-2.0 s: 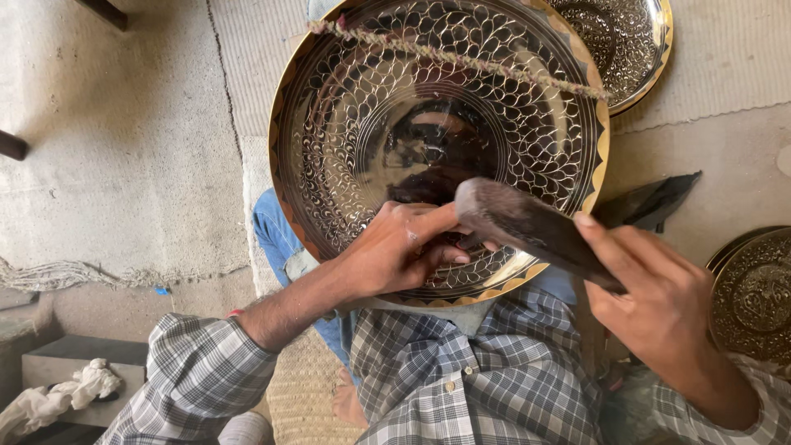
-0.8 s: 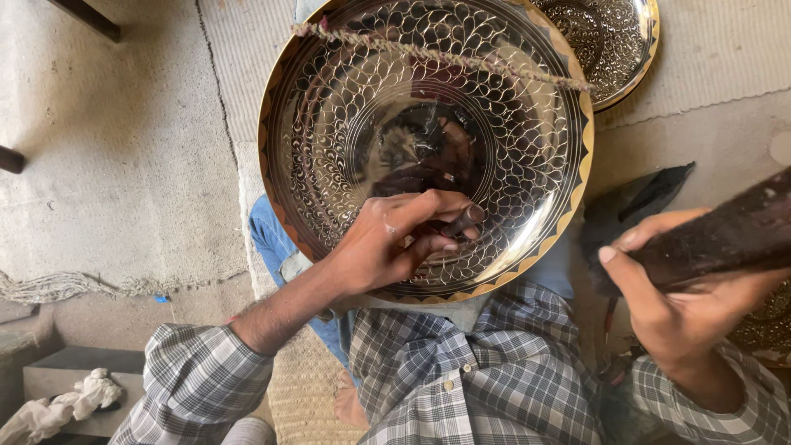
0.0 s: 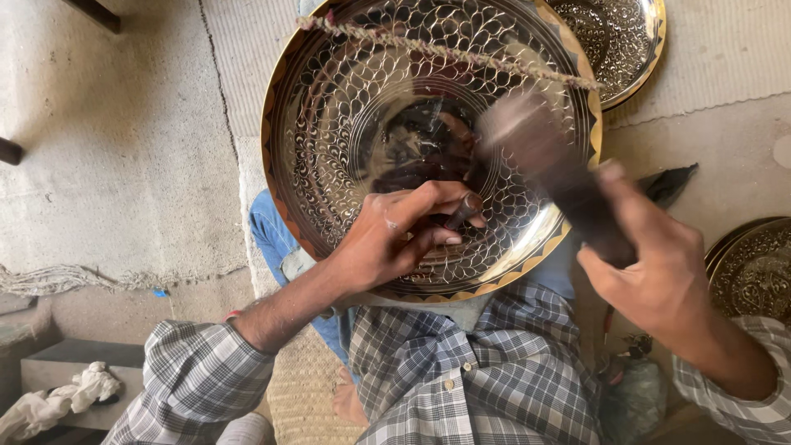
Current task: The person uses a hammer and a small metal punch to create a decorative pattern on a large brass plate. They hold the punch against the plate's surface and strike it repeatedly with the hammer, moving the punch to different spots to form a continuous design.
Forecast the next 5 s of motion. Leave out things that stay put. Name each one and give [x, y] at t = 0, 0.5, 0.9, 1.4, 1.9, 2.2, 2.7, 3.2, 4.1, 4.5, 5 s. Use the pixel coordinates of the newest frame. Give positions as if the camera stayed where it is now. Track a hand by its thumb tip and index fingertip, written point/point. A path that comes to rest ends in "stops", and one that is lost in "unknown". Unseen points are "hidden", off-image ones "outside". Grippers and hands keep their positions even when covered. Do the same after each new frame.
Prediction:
dark wooden mallet: [562, 183] [545, 197] [552, 198] [603, 167] [652, 223] [650, 286] [668, 276] [694, 311] [593, 296] [607, 297] [582, 291]
small metal punch: [461, 213] [464, 214] [469, 217] [473, 214] [422, 184] [428, 190] [499, 248] [492, 292] [492, 291] [497, 292] [492, 287]
left hand: [453, 233]/[467, 197] [450, 227]/[472, 199] [451, 232]/[475, 195] [462, 235]/[478, 197] [430, 204]/[443, 163] [430, 219]/[440, 171] [478, 279]/[512, 228] [464, 309]/[516, 279] [467, 308]/[518, 282] [469, 305]/[519, 282] [471, 301]/[519, 274]
right hand: [585, 245]/[613, 163] [590, 249]/[602, 176] [594, 246]/[605, 178] [588, 244]/[640, 155] [589, 258]/[631, 231] [559, 275]/[617, 237] [576, 313]/[614, 285] [604, 326]/[677, 289] [598, 330]/[638, 288] [604, 330]/[640, 280] [611, 324]/[641, 281]

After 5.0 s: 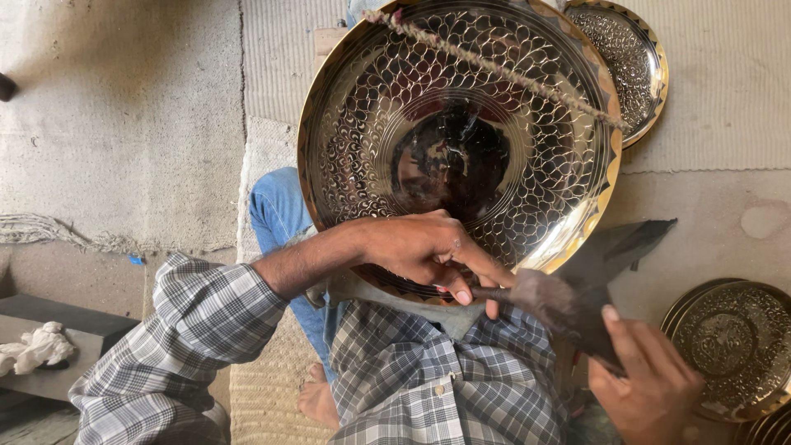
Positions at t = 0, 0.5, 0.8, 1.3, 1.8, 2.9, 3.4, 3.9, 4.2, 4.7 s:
dark wooden mallet: [569, 315] [616, 311] [608, 302] [659, 315] [591, 287] [596, 272] [564, 277] [585, 266] [669, 265] [593, 273]
small metal punch: [491, 294] [506, 245] [494, 243] [500, 269] [499, 268] [502, 272] [502, 273] [499, 259] [502, 257] [503, 265]
left hand: [469, 305]/[518, 286] [491, 266]/[530, 233] [480, 273]/[507, 225] [469, 273]/[521, 252] [470, 274]/[520, 250] [470, 279]/[525, 258] [473, 278]/[526, 262] [487, 279]/[524, 243] [487, 282]/[521, 243] [480, 284]/[517, 249]
right hand: [591, 351]/[626, 310] [562, 326]/[609, 299] [537, 310]/[570, 293] [583, 324]/[660, 298] [569, 324]/[595, 291] [571, 311]/[606, 264] [579, 310]/[606, 266] [583, 306]/[620, 257] [592, 307]/[635, 272] [573, 315]/[604, 261]

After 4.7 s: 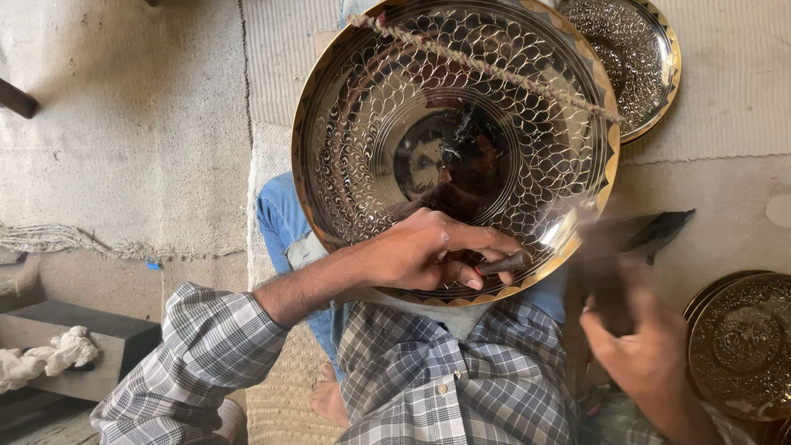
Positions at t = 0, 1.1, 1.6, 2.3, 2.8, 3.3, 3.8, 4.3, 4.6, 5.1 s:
dark wooden mallet: [599, 269] [705, 349] [616, 259] [613, 255] [606, 257] [564, 266] [675, 248] [573, 248] [571, 250] [639, 299]
small metal punch: [503, 265] [501, 258] [501, 260] [500, 263] [501, 265] [495, 266] [501, 245] [497, 245] [497, 249] [493, 228]
left hand: [480, 285]/[517, 248] [482, 280]/[521, 240] [480, 279]/[520, 242] [477, 278]/[522, 240] [484, 279]/[525, 244] [477, 283]/[517, 245] [487, 273]/[516, 225] [483, 268]/[512, 224] [483, 273]/[515, 229] [485, 257]/[512, 212]
right hand: [580, 313]/[610, 257] [637, 323]/[784, 324] [578, 306]/[625, 251] [578, 301]/[613, 248] [586, 298]/[617, 250] [592, 302]/[617, 248] [615, 290]/[670, 257] [597, 291]/[616, 230] [599, 297]/[633, 227] [550, 292]/[573, 279]

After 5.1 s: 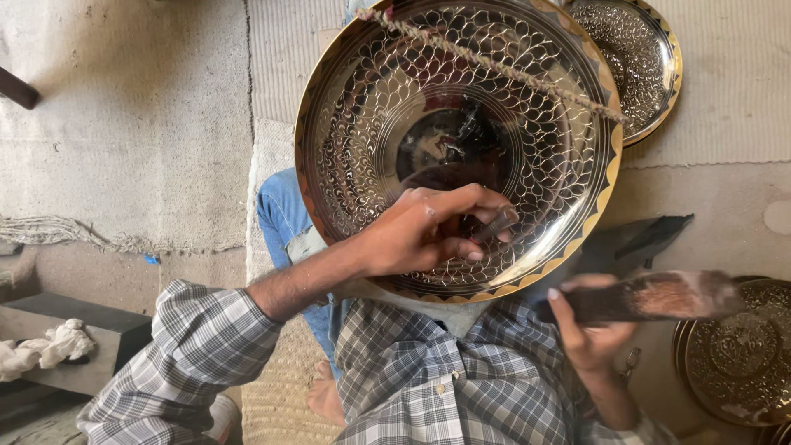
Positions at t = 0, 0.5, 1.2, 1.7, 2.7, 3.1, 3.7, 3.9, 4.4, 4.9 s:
dark wooden mallet: [640, 299] [708, 310] [573, 243] [612, 237] [566, 252] [580, 240] [571, 248] [558, 242] [623, 228] [564, 243]
small metal punch: [494, 226] [500, 248] [502, 249] [502, 252] [497, 256] [501, 237] [496, 246] [495, 247] [505, 246] [495, 249]
left hand: [486, 255]/[513, 210] [484, 269]/[518, 231] [484, 270]/[524, 231] [484, 271]/[524, 233] [479, 264]/[517, 228] [494, 256]/[524, 216] [481, 261]/[514, 236] [483, 266]/[520, 231] [482, 268]/[521, 232] [484, 266]/[524, 237]
right hand: [550, 291]/[574, 279] [624, 310]/[759, 305] [581, 294]/[617, 234] [585, 292]/[633, 223] [600, 298]/[636, 241] [595, 298]/[626, 240] [600, 286]/[627, 262] [588, 285]/[634, 234] [592, 284]/[641, 220] [599, 286]/[645, 221]

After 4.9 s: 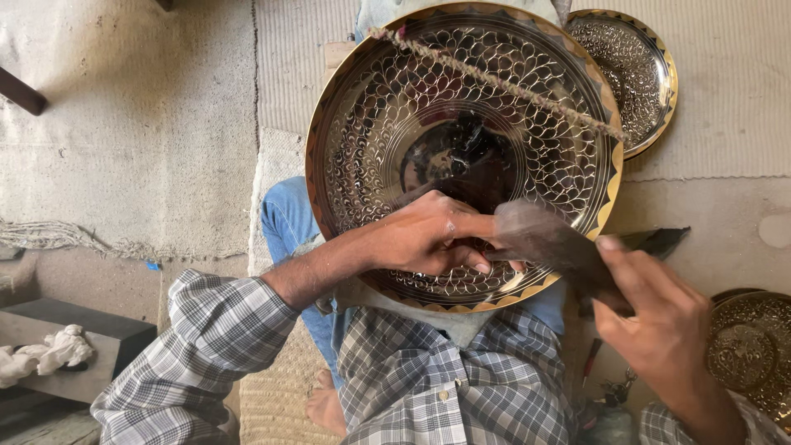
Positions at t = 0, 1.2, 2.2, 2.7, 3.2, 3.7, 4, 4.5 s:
dark wooden mallet: [566, 251] [632, 305] [576, 278] [668, 288] [582, 279] [703, 293] [632, 269] [596, 275]
small metal punch: [501, 255] [523, 256] [513, 269] [521, 269] [512, 266] [524, 258] [521, 236] [522, 259]
left hand: [490, 271]/[530, 243] [507, 270]/[548, 242] [497, 283]/[529, 264] [496, 277]/[542, 257] [485, 266]/[523, 260] [500, 273]/[544, 243] [503, 257]/[534, 221] [502, 269]/[545, 250]
right hand: [600, 294]/[646, 230] [555, 304]/[588, 290] [590, 312]/[631, 286] [600, 313]/[650, 272] [603, 316]/[643, 275] [614, 314]/[665, 285] [598, 307]/[664, 264] [594, 309]/[638, 277]

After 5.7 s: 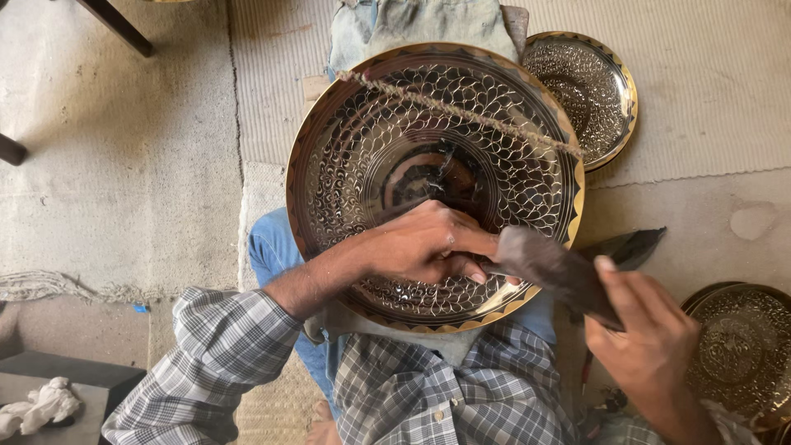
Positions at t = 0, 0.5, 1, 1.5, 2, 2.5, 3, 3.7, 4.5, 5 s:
dark wooden mallet: [562, 272] [603, 268] [599, 269] [578, 264] [625, 245] [545, 212] [554, 206] [549, 175] [534, 196] [546, 194]
small metal punch: [497, 268] [504, 243] [502, 252] [490, 233] [460, 210] [468, 229] [469, 232] [477, 216] [472, 232] [471, 226]
left hand: [480, 278]/[511, 260] [491, 265]/[517, 226] [486, 274]/[512, 238] [491, 249]/[511, 224] [472, 233]/[462, 195] [474, 242]/[471, 212] [477, 243]/[474, 209] stops
right hand: [589, 309]/[611, 259] [596, 303]/[637, 252] [589, 300]/[628, 265] [575, 309]/[600, 258] [565, 293]/[590, 274] [613, 242]/[599, 186] [616, 228]/[583, 179] [608, 221]/[586, 157] [598, 221]/[586, 152] [605, 216]/[598, 150]

